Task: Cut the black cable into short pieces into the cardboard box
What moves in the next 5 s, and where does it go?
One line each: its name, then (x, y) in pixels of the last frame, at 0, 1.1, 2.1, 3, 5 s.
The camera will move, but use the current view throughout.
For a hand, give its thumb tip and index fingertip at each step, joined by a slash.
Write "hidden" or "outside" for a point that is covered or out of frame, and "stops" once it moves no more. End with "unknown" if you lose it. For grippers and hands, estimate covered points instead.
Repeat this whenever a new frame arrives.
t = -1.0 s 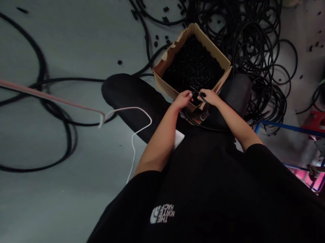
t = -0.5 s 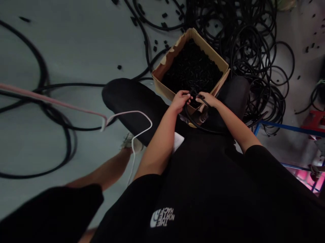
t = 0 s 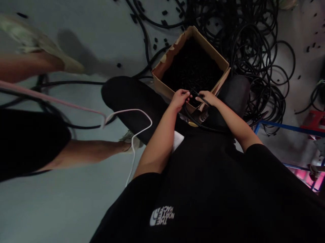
black-handled scissors: (200, 97) (198, 95) (199, 96) (201, 95) (199, 109)
black cable: (185, 101) (186, 102) (186, 102) (185, 101) (180, 93)
left hand: (192, 93)/(188, 92) (193, 95)/(191, 96) (194, 95)/(189, 93) (192, 92)/(189, 89) (179, 78)/(171, 85)
right hand: (195, 98)/(198, 99) (197, 99)/(199, 99) (194, 99)/(200, 99) (197, 99)/(198, 98) (194, 114)/(198, 112)

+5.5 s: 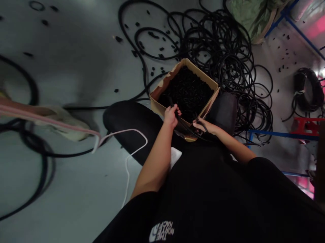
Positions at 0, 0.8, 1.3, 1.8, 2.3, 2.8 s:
black-handled scissors: (198, 122) (192, 120) (193, 120) (192, 119) (198, 109) (196, 110)
left hand: (180, 100)/(175, 106) (190, 106)/(179, 110) (192, 105)/(181, 109) (193, 106)/(181, 110) (178, 97)/(177, 106) (190, 105)/(183, 111)
right hand: (190, 124)/(192, 123) (196, 114)/(195, 107) (196, 113)/(199, 110) (189, 123)/(191, 121) (196, 119)/(202, 116) (194, 119)/(201, 118)

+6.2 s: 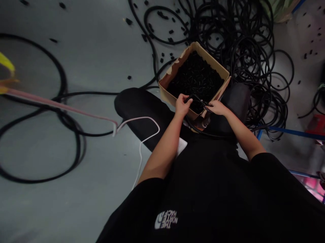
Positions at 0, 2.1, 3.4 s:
black cable: (186, 103) (187, 108) (187, 110)

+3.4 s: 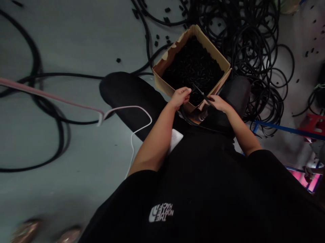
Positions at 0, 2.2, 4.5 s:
left hand: (195, 88)/(187, 93) (199, 90)/(194, 95) (186, 83)/(191, 85)

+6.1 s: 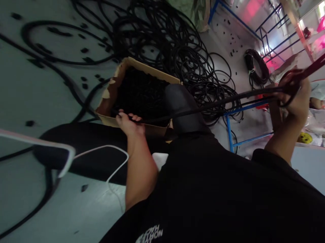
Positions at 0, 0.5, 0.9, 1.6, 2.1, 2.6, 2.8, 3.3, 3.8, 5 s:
black-handled scissors: (303, 76) (235, 116) (183, 114) (168, 116) (159, 118) (161, 120) (160, 117) (163, 118) (163, 119) hidden
black cable: (133, 118) (136, 118) (137, 117) (138, 122) (140, 122) (147, 123) (147, 122) (142, 120) (148, 122) (148, 122)
right hand: (271, 88)/(277, 84) (235, 122)/(229, 120) (184, 123)/(180, 119) unknown

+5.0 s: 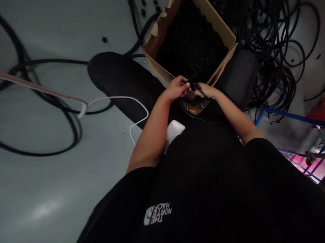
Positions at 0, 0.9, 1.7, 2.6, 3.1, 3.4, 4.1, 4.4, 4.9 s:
black-handled scissors: hidden (191, 79) (188, 96) (192, 58) (198, 59) (200, 62) (189, 49) (190, 50) (192, 52)
black cable: (184, 84) (173, 76) (173, 74) (172, 71) (186, 75) (186, 75) (177, 71) stops
left hand: (195, 79)/(189, 81) (180, 62)/(182, 67) (180, 68)/(178, 74) (182, 58)/(184, 63) (198, 71)/(194, 70) (198, 72)/(194, 71) (190, 63)/(189, 63) stops

